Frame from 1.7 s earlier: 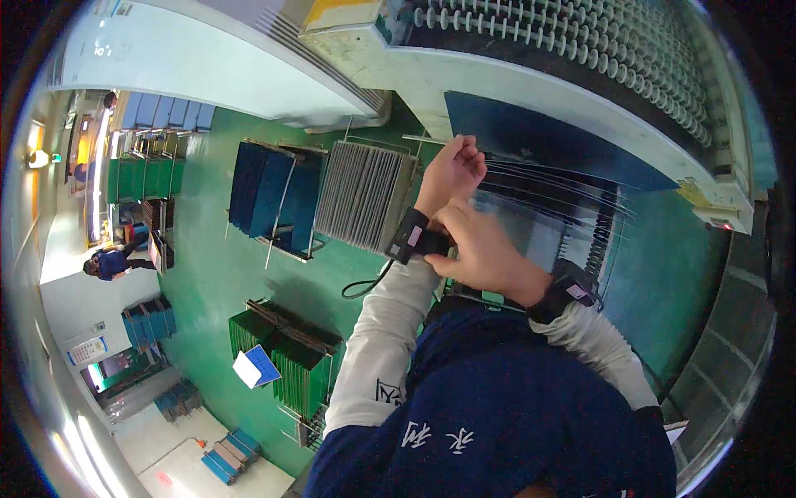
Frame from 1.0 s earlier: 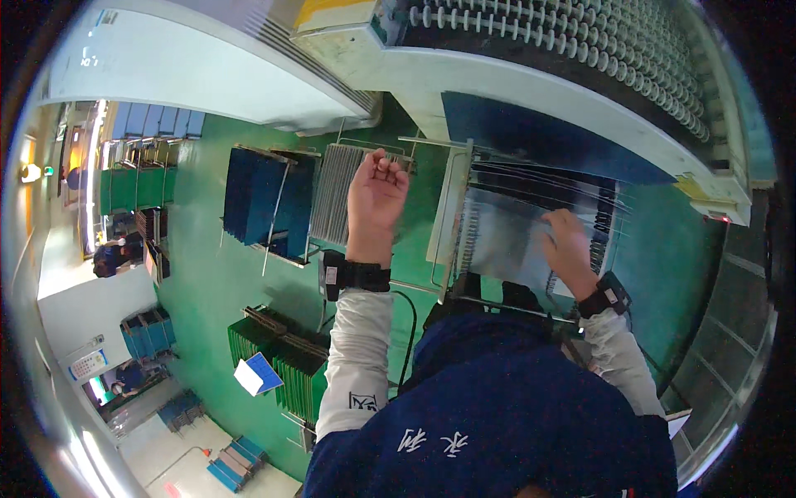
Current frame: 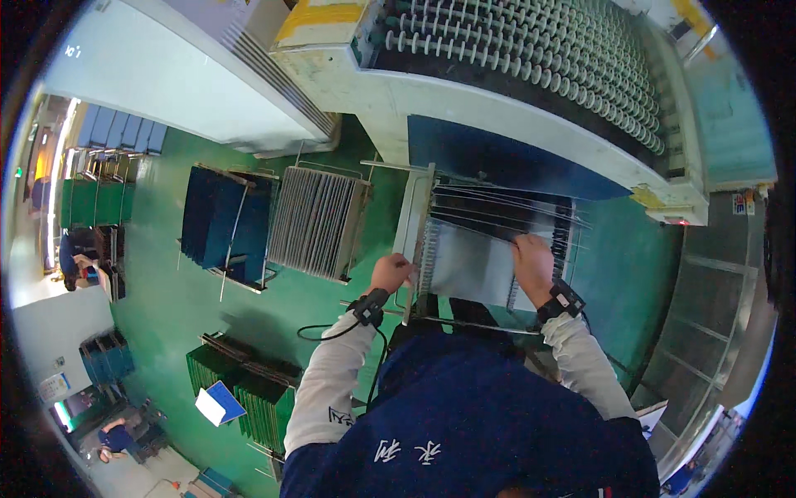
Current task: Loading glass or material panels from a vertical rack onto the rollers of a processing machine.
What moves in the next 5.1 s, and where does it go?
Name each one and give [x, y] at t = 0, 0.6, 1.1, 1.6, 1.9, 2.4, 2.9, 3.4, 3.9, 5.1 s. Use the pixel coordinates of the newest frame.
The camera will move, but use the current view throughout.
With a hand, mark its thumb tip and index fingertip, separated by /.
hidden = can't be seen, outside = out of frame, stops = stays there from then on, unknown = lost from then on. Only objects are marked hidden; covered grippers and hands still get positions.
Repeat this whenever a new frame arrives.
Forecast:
blue rectangular panel: [495, 229] [565, 240] [611, 88] [603, 17] [644, 12] stops
blue rectangular panel: hidden hidden hidden hidden hidden [532, 220] [519, 227] [551, 235] [578, 129] [596, 79]
right hand: [516, 247]/[518, 243] [568, 223]/[576, 222] [622, 158]/[626, 157] [567, 69]/[555, 69] [557, 93]/[540, 97] [511, 244]/[509, 228] [513, 244]/[511, 231] [550, 225]/[552, 222] [627, 188]/[627, 185] [576, 127]/[562, 142]

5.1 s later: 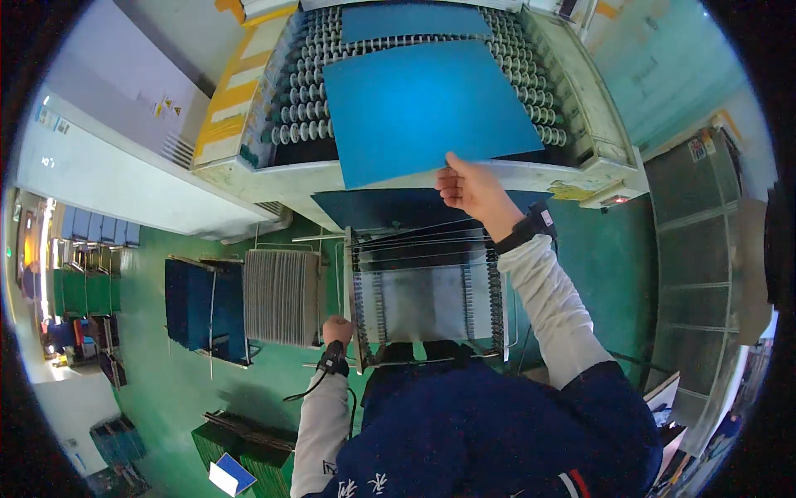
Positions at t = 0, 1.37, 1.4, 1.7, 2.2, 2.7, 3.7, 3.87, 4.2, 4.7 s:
blue rectangular panel: [425, 108] [399, 10] stops
blue rectangular panel: hidden [412, 256] [413, 256] [417, 259] [416, 223] [458, 161] [438, 140] [432, 134] [434, 121] [434, 113]
right hand: [450, 155]/[442, 175] [429, 262]/[432, 260] [430, 262]/[432, 260] [431, 267]/[434, 266] [501, 224]/[499, 218] [502, 222]/[501, 216] [469, 200]/[462, 206] [463, 190]/[460, 199] [459, 178]/[454, 186] [455, 167]/[451, 173]

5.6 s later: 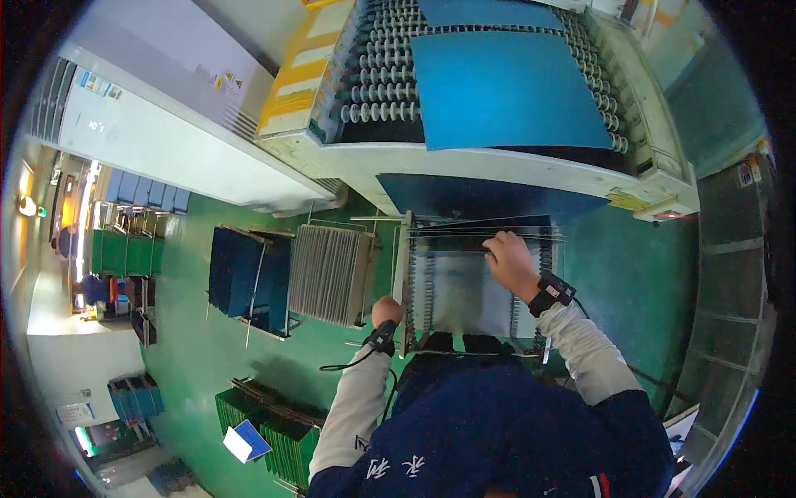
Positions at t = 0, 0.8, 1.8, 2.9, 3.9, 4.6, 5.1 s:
blue rectangular panel: [483, 243] [476, 239] [514, 179] [512, 146] [510, 114] [514, 103] [500, 81]
right hand: [490, 255]/[489, 248] [491, 251]/[492, 250] [580, 226]/[571, 221] [542, 212]/[540, 220] [540, 177]/[537, 183] [539, 166]/[536, 173] [504, 191]/[497, 199]

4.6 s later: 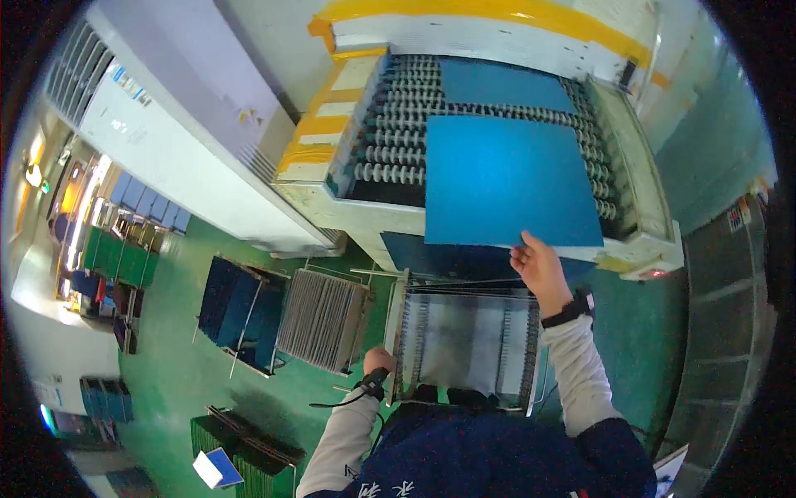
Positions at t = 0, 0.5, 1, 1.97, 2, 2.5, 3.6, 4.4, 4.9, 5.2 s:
blue rectangular panel: [509, 179] [482, 94] stops
blue rectangular panel: hidden [476, 293] [477, 293] [468, 290] [468, 290] [475, 297] [517, 228] [503, 200] [502, 188] [500, 185]
right hand: [528, 232]/[525, 239] [495, 255]/[488, 263] [478, 305]/[480, 295] [476, 299]/[480, 298] [476, 299]/[480, 298] [489, 299]/[498, 298] [556, 276]/[553, 276] [532, 256]/[527, 262] [528, 242]/[525, 247] [526, 237]/[523, 243]

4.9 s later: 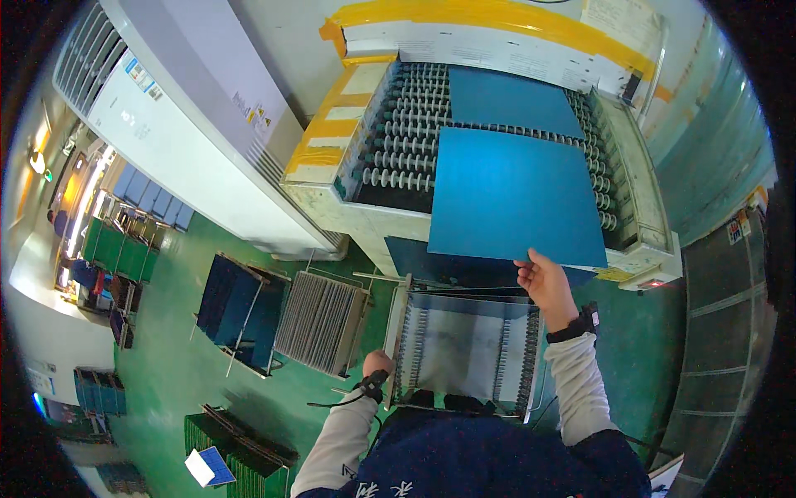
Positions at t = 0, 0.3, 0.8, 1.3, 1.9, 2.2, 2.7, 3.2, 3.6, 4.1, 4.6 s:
blue rectangular panel: [515, 195] [513, 192] [512, 183] [508, 87] stops
blue rectangular panel: hidden hidden [478, 293] [475, 295] [472, 297] [474, 298] [472, 295] [470, 280] [504, 251] [519, 234] [518, 223]
right hand: [534, 251]/[530, 256] [532, 246]/[529, 252] [532, 236]/[526, 242] [484, 305]/[488, 297] [481, 314]/[482, 303] [483, 308]/[484, 301] [481, 304]/[486, 304] [530, 276]/[538, 277] [560, 284]/[553, 285] [542, 290]/[535, 289] [535, 280]/[533, 288]

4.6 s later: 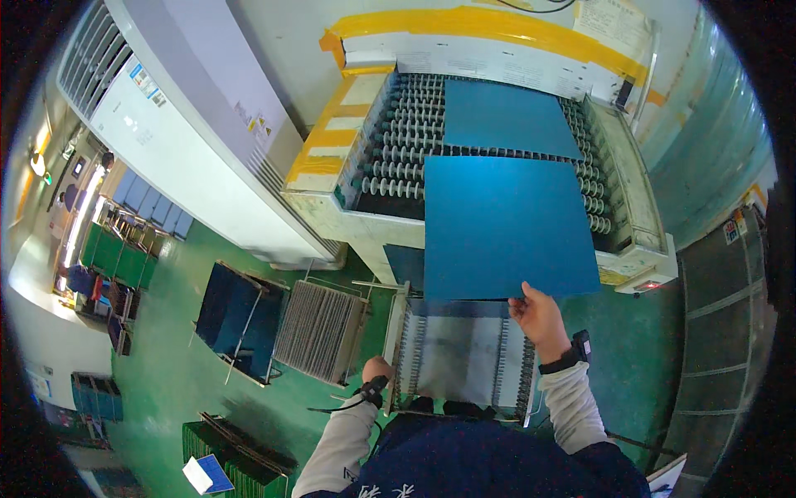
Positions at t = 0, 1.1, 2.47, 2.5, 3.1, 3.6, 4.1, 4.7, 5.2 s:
blue rectangular panel: [507, 227] [501, 193] [506, 127] stops
blue rectangular panel: hidden [468, 296] [471, 296] [469, 295] [498, 263] [510, 257] [503, 252] [501, 242] [508, 230]
right hand: [528, 283]/[526, 291] [519, 245]/[517, 252] [479, 303]/[485, 303] [480, 301]/[486, 301] [559, 287]/[555, 285] [549, 305]/[540, 303] [513, 317]/[506, 323] [514, 303]/[505, 311] [520, 290]/[509, 300]

